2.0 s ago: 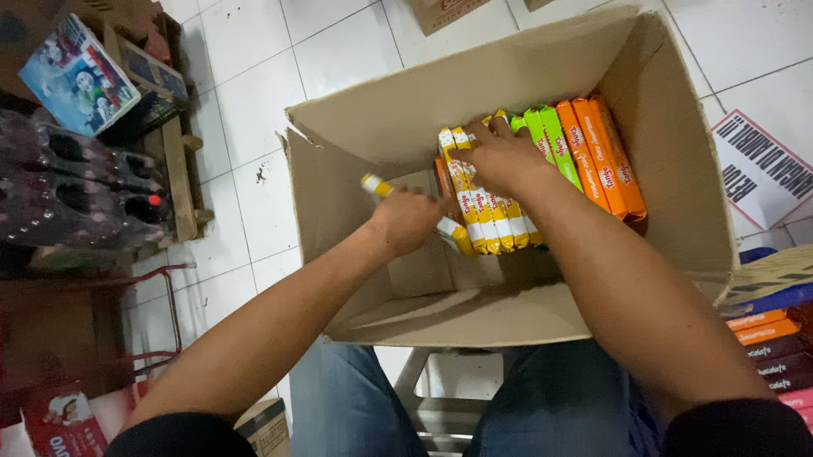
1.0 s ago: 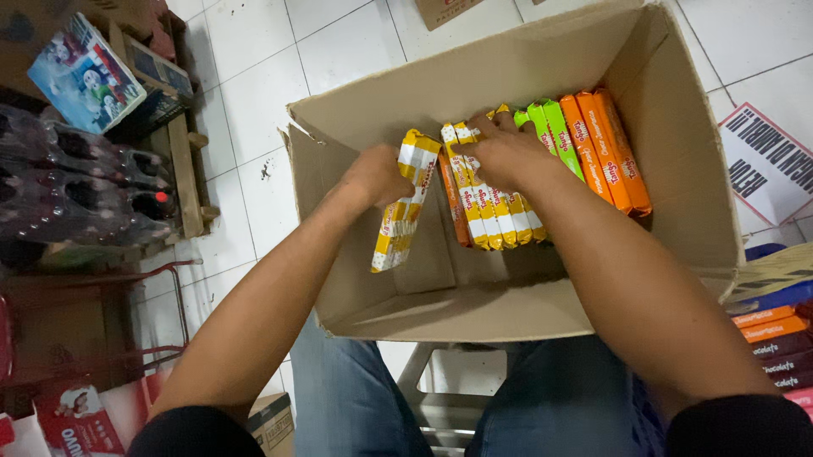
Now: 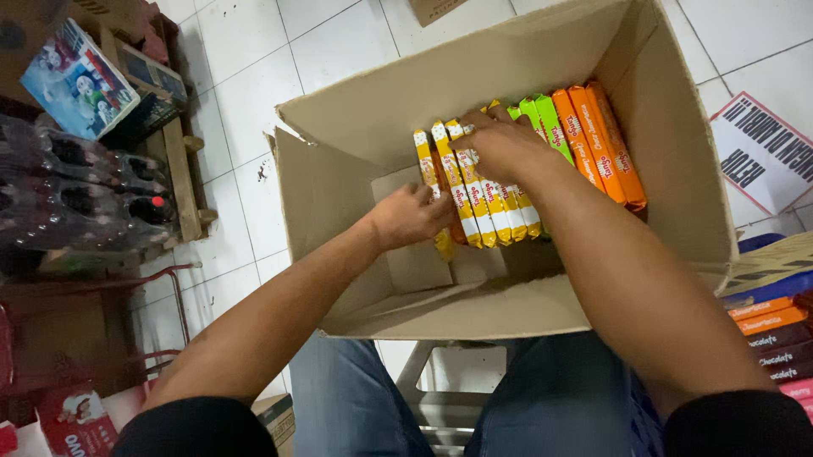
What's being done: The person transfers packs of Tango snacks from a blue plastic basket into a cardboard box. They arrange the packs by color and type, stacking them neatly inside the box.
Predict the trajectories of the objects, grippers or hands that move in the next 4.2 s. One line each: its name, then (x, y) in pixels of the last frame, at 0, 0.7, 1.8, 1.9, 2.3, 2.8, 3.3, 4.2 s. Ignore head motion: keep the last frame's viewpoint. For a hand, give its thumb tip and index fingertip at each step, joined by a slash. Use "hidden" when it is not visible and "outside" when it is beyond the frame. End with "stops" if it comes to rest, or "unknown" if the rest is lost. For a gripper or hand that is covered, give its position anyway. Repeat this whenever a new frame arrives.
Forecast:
large open cardboard box: (506, 180) (506, 180) (506, 180) (506, 180) (506, 180) (487, 177) stops
single yellow-and-white Tango pack: (432, 190) (445, 187) (458, 174) (459, 177) (456, 174) (456, 175) (454, 166) (454, 168)
left hand: (439, 220)/(444, 219) (438, 215)/(449, 194) (510, 221)/(463, 145) (507, 224)/(460, 145) (508, 209)/(456, 146) (497, 189)/(481, 151) (505, 172)/(456, 139) (504, 159)/(462, 135)
right hand: (479, 176)/(457, 157) (489, 154)/(462, 144) (547, 159)/(567, 93) (561, 159)/(574, 93) (554, 119)/(551, 97) (670, 135)/(667, 139) (652, 144)/(634, 144) (654, 124)/(626, 126)

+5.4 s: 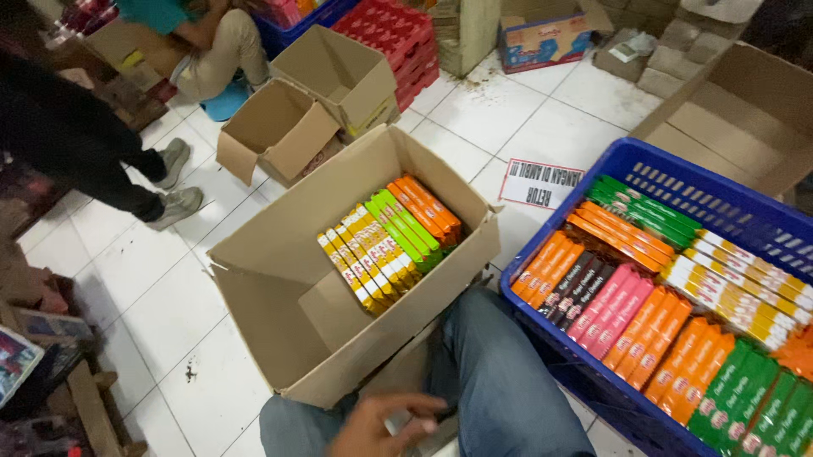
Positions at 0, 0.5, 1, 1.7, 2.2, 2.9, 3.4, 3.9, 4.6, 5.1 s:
bunch of yellow-and-white Tango packs: (730, 302) (730, 302) (730, 302) (721, 300) (779, 264) (298, 251) (341, 296) (355, 292) (354, 296) (349, 289)
left hand: (435, 421)/(446, 407) (532, 445)/(535, 442) (661, 408)/(657, 395) (673, 400)/(652, 387) (664, 394)/(661, 359) (315, 266)/(269, 241) (351, 290)/(330, 292) (364, 293)/(327, 283) (351, 299)/(336, 291) (362, 271)/(332, 283)

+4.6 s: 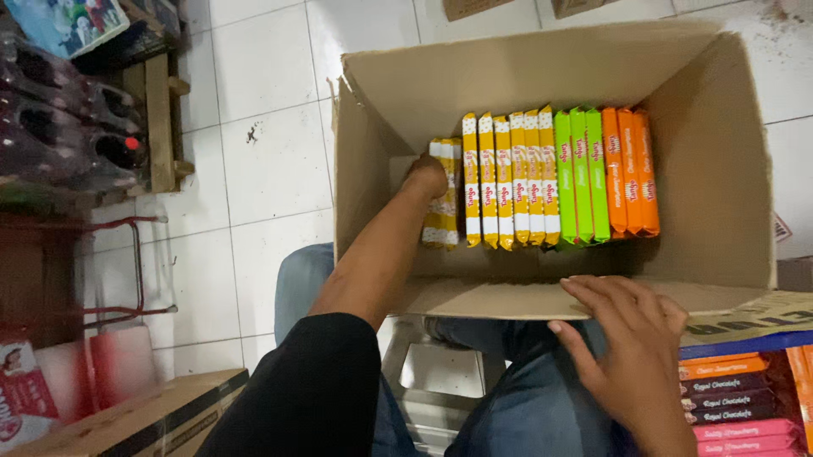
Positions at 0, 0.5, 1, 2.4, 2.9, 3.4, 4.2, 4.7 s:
bunch of yellow-and-white Tango packs: (442, 193) (448, 191) (444, 184) (612, 108) (602, 110) stops
bunch of orange Tango packs: (803, 381) (803, 381) (803, 381) (803, 381) (803, 381) outside outside (631, 175)
left hand: (439, 196)/(428, 175) (478, 187)/(435, 172) (474, 181)/(429, 160) (609, 131)/(655, 94) outside outside outside (597, 232)/(659, 153)
right hand: (555, 330)/(564, 287) (557, 333)/(567, 289) (562, 335)/(572, 291) (566, 332)/(577, 291) outside outside outside (721, 322)/(810, 292)

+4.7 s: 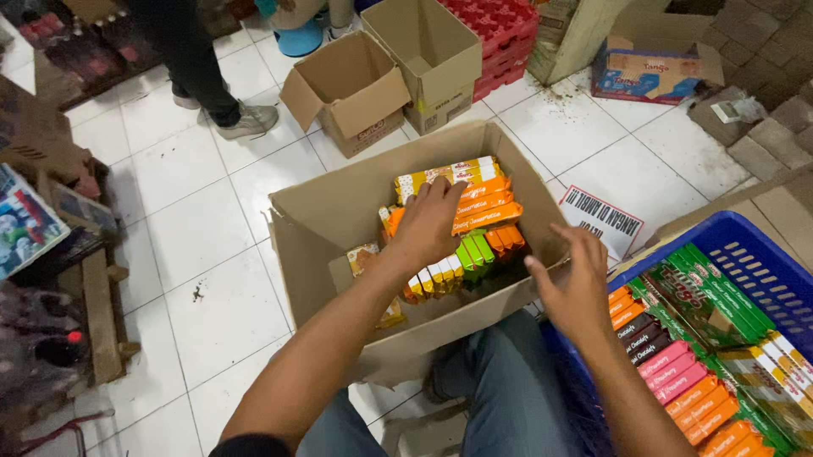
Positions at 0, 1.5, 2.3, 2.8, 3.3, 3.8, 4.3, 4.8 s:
bunch of orange Tango packs: (464, 209) (492, 215) stops
bunch of yellow-and-white Tango packs: (785, 368) (797, 393) (669, 321) (461, 186) (462, 184) (439, 207) stops
bunch of dark green Tango packs: (714, 292) (714, 292) (714, 292) (714, 292) (714, 292) (714, 292) (703, 297) (786, 317)
left hand: (458, 248)/(465, 192) (669, 423)/(659, 411) (650, 384)/(616, 304) (476, 204)/(462, 198) (451, 191)/(450, 164) (653, 414)/(653, 392) (661, 412)/(650, 397) (689, 408)/(677, 373)
right hand: (530, 267)/(555, 232) (782, 417)/outside (684, 346)/(689, 326) (514, 314)/(519, 284) (521, 336)/(521, 311) (720, 365)/(735, 348) (703, 327)/(731, 309) (793, 348)/outside

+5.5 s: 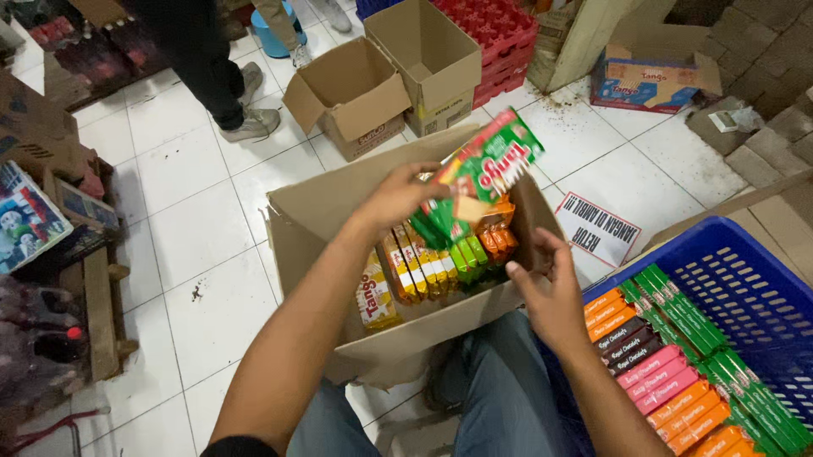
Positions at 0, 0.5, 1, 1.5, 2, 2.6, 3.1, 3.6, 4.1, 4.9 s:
large open cardboard box: (409, 248) (409, 248) (409, 248) (401, 243) (408, 242) (423, 244) stops
single yellow-and-white Tango pack: (373, 292) (373, 292) (373, 292) (362, 283) (372, 285) (386, 249) (383, 250) (383, 240) (388, 239) (387, 255)
bunch of dark green Tango packs: (476, 175) (455, 165) (462, 169) stops
left hand: (456, 201)/(444, 176) (421, 178)/(409, 158) (257, 277)/(250, 261) (272, 252)/(276, 243) (279, 247)/(281, 239) (278, 250)/(281, 241) (275, 251)/(277, 245) (348, 236)/(346, 226) (396, 236)/(401, 250) (388, 266)/(386, 265)
right hand: (508, 272)/(539, 238) (493, 386)/(498, 371) (410, 424)/(412, 428) (354, 308)/(348, 313) (369, 312)/(370, 316) (386, 290)/(393, 284) (394, 284)/(387, 277) (395, 287)/(389, 278) (408, 300)/(400, 290) (471, 253)/(470, 247)

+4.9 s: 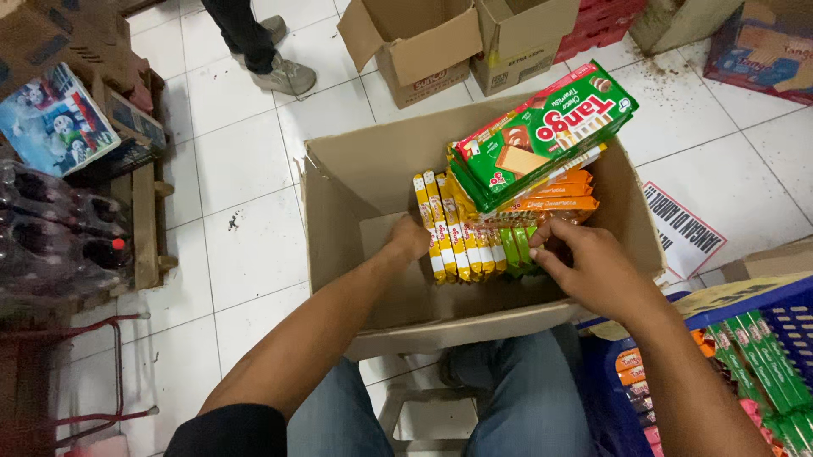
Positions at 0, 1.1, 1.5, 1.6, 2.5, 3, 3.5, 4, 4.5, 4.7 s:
bunch of dark green Tango packs: (542, 136) (541, 138) (551, 68) (498, 104) (387, 219) (390, 243) (401, 252) (407, 240) stops
left hand: (427, 242)/(425, 239) (341, 285)/(349, 229) (368, 266)/(351, 200) (371, 267)/(347, 178) (392, 226)/(373, 214) (409, 251)/(402, 250) (424, 228)/(401, 236) (430, 229)/(393, 218) (436, 239)/(391, 224) (425, 241)/(413, 248)
right hand: (536, 258)/(535, 250) (527, 180)/(461, 156) (504, 120)/outside (452, 110)/outside (445, 275)/(443, 250) (489, 294)/(473, 275) (486, 293)/(480, 267) stops

